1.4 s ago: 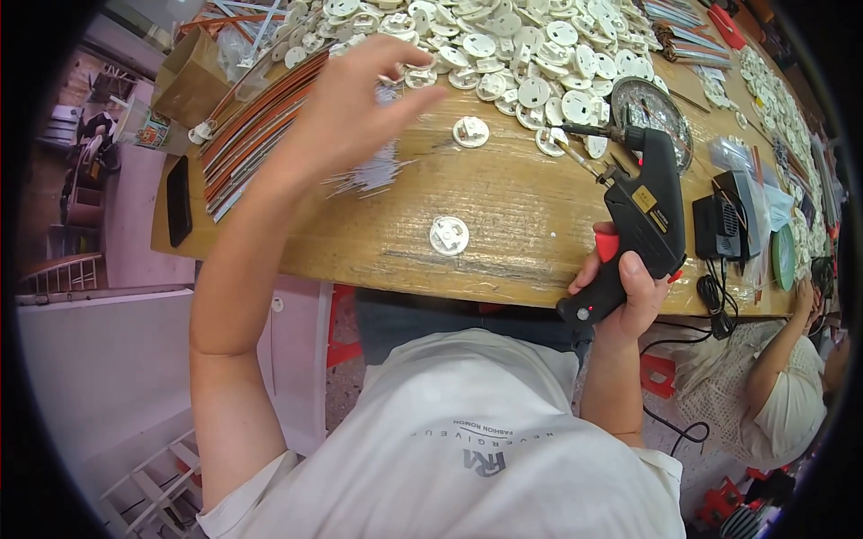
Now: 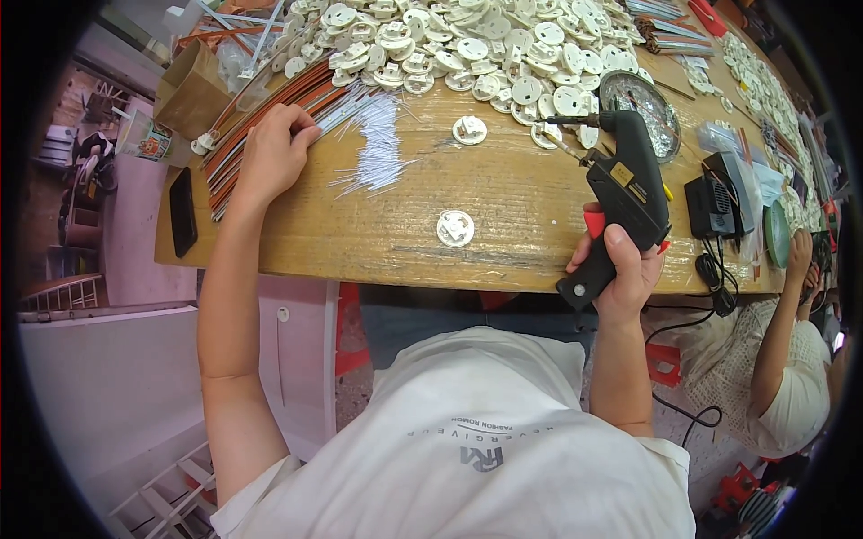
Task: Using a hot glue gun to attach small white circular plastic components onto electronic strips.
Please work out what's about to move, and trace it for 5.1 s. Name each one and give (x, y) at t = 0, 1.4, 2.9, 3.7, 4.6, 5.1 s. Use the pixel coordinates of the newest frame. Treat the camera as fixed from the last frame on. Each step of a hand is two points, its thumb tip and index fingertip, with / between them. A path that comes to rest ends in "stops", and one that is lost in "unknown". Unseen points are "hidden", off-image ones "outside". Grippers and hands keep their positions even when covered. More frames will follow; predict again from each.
black soldering gun: (627, 195) (592, 224) (570, 247) (583, 300) stops
LED strip with wire leads: hidden (482, 297) (479, 301) (427, 271) (436, 265) (437, 264)
left hand: (314, 130)/(306, 127) (442, 310)/(455, 298) (479, 310)/(480, 300) (446, 257)/(445, 253) stops
right hand: (613, 230)/(602, 199) (520, 279)/(532, 224) (500, 311)/(504, 252) (568, 346)/(564, 321) (569, 342)/(564, 318) (568, 339)/(565, 317)

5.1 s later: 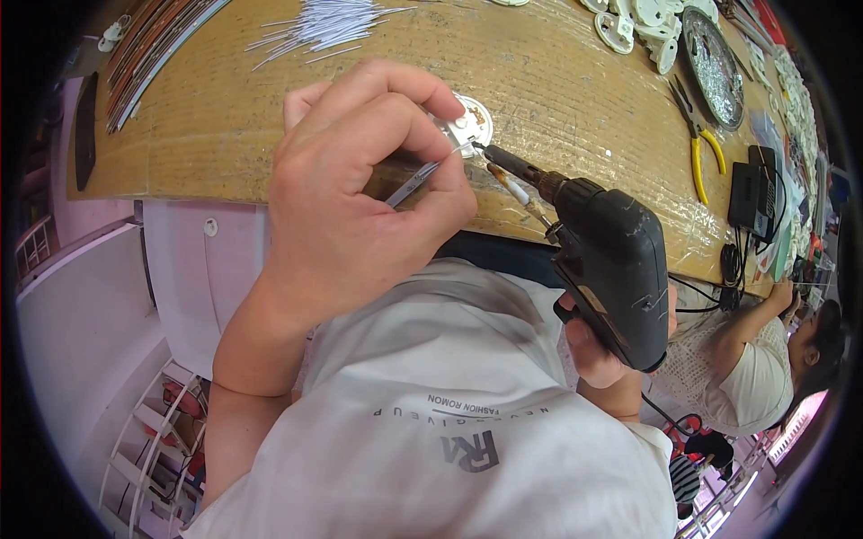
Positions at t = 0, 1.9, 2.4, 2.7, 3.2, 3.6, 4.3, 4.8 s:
black soldering gun: (610, 269) (674, 224) (612, 173) (653, 160) (657, 155) (679, 175) (651, 232) (593, 233)
white round plastic component: (468, 125) (454, 155) (464, 146) (464, 154) (470, 158) stops
LED strip with wire leads: (411, 183) (371, 230) (378, 251) (382, 263) (389, 285) (402, 285) (401, 292) (404, 294)
left hand: (430, 165)/(432, 165) (424, 204)/(426, 203) (432, 196)/(433, 181) (431, 178)/(433, 170) (433, 153)/(444, 148) (433, 153)/(452, 148) (436, 163)/(452, 154) (440, 155)/(458, 151)
right hand: (578, 312)/(583, 286) (632, 323)/(569, 222) (558, 289)/(513, 176) (592, 267)/(548, 177) (611, 240)/(586, 167) (636, 248)/(598, 170) (622, 323)/(592, 239) (574, 317)/(555, 274)

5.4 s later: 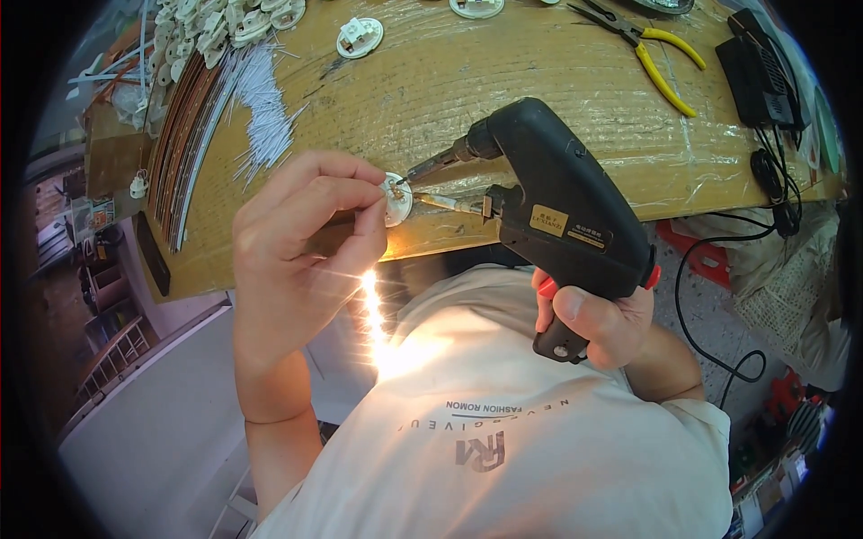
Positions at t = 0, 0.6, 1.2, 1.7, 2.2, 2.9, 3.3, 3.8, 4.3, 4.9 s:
black soldering gun: (564, 206) (562, 208) (559, 210) (557, 212) (555, 211) (580, 199) (579, 200) (588, 197) (602, 200) (701, 51)
white round plastic component: (396, 198) (396, 200) (395, 200) (396, 200) (395, 201) (395, 202) (397, 199) (397, 198) (351, 206) (269, 302)
LED strip with wire leads: (374, 319) (373, 320) (372, 320) (372, 320) (373, 321) (372, 322) (374, 321) (374, 321) (355, 316) (266, 408)
left hand: (370, 208)/(377, 199) (372, 210)/(379, 198) (371, 207)/(379, 197) (370, 211)/(376, 200) (371, 211)/(378, 199) (367, 209)/(375, 195) (371, 207)/(377, 193) (372, 205)/(379, 192) (323, 216)/(326, 212) (259, 307)/(260, 306)

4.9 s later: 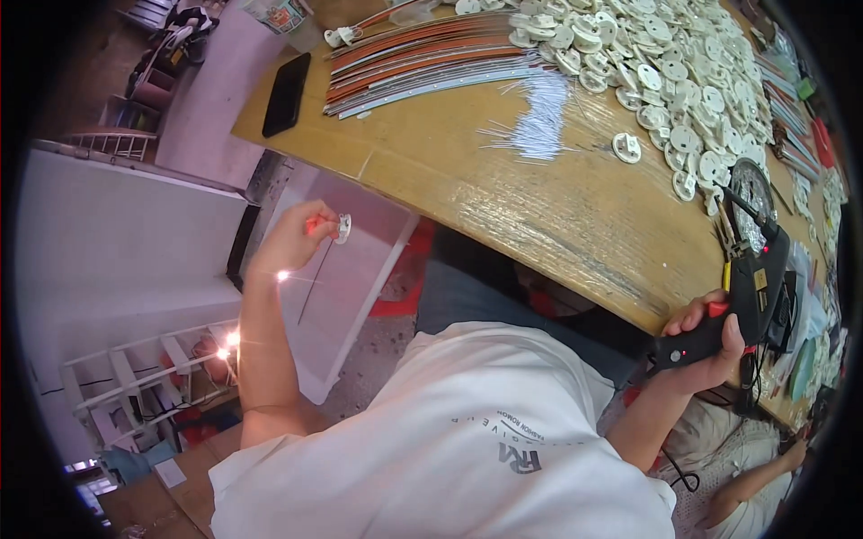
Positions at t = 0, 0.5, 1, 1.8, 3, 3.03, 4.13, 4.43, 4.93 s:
black soldering gun: (755, 283) (751, 282) (747, 282) (745, 285) (738, 284) (738, 283) (734, 282) stops
white round plastic component: (343, 229) (378, 230) (375, 230) (374, 231) (377, 237) (377, 235) hidden hidden hidden
LED strip with wire leads: (256, 310) (339, 285) (356, 287) (348, 293) (352, 300) (351, 299) hidden hidden hidden
left hand: (331, 225)/(332, 225) (367, 240)/(373, 227) (385, 235)/(374, 226) (380, 240)/(383, 222) (390, 238)/(387, 228) (389, 238)/(386, 228) (382, 237)/(382, 226) (382, 247)/(384, 229) (620, 166)/(620, 149)

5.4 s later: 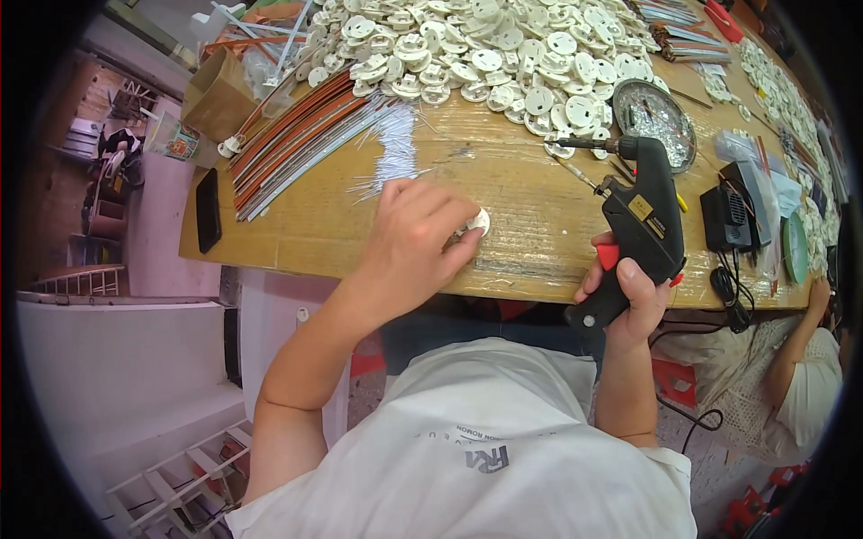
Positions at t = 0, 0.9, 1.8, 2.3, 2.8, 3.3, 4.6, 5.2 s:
black soldering gun: (646, 216) (646, 210) (648, 207) (628, 252) (628, 260) (626, 258) (543, 212) (541, 227)
white round plastic component: (475, 222) (474, 222) (481, 222) (480, 237) (481, 236) (484, 255) (471, 251) (473, 248)
left hand: (472, 227)/(466, 216) (410, 176)/(406, 171) (471, 231)/(471, 223) (445, 248)/(452, 239) (465, 247)/(462, 240) (477, 240)/(464, 248) (455, 255)/(451, 250) (463, 261)/(458, 255)
right hand: (628, 261)/(610, 226) (628, 258)/(614, 224) (630, 256)/(616, 221) (606, 312)/(605, 257) (600, 319)/(597, 268) (597, 319)/(594, 271) (529, 271)/(510, 237) (523, 287)/(507, 246)

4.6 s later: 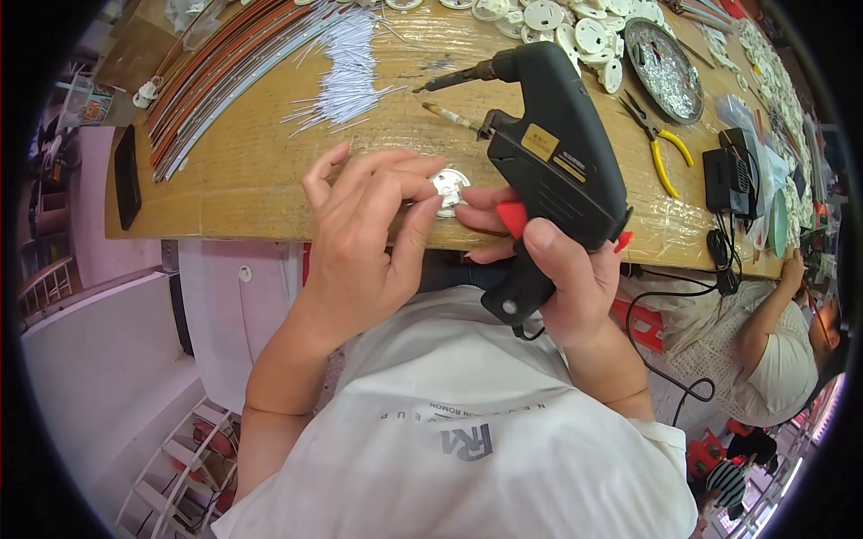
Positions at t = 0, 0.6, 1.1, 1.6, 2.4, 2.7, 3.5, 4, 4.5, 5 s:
black soldering gun: (556, 148) (550, 167) (629, 256) (603, 273) (598, 272) (596, 271) (624, 265) (625, 227) (592, 174) (571, 166)
short white wire: (434, 199) (424, 212) (421, 221) (420, 221) (419, 224) (418, 223) (418, 221) (417, 220) hidden hidden
right hand: (541, 226)/(505, 177) (526, 244)/(501, 188) (577, 332)/(575, 246) (572, 329)/(568, 310) (566, 331)/(568, 313) (566, 330)/(567, 310) (585, 326)/(581, 269) (575, 305)/(569, 231) (542, 260)/(517, 187) (533, 249)/(511, 186)

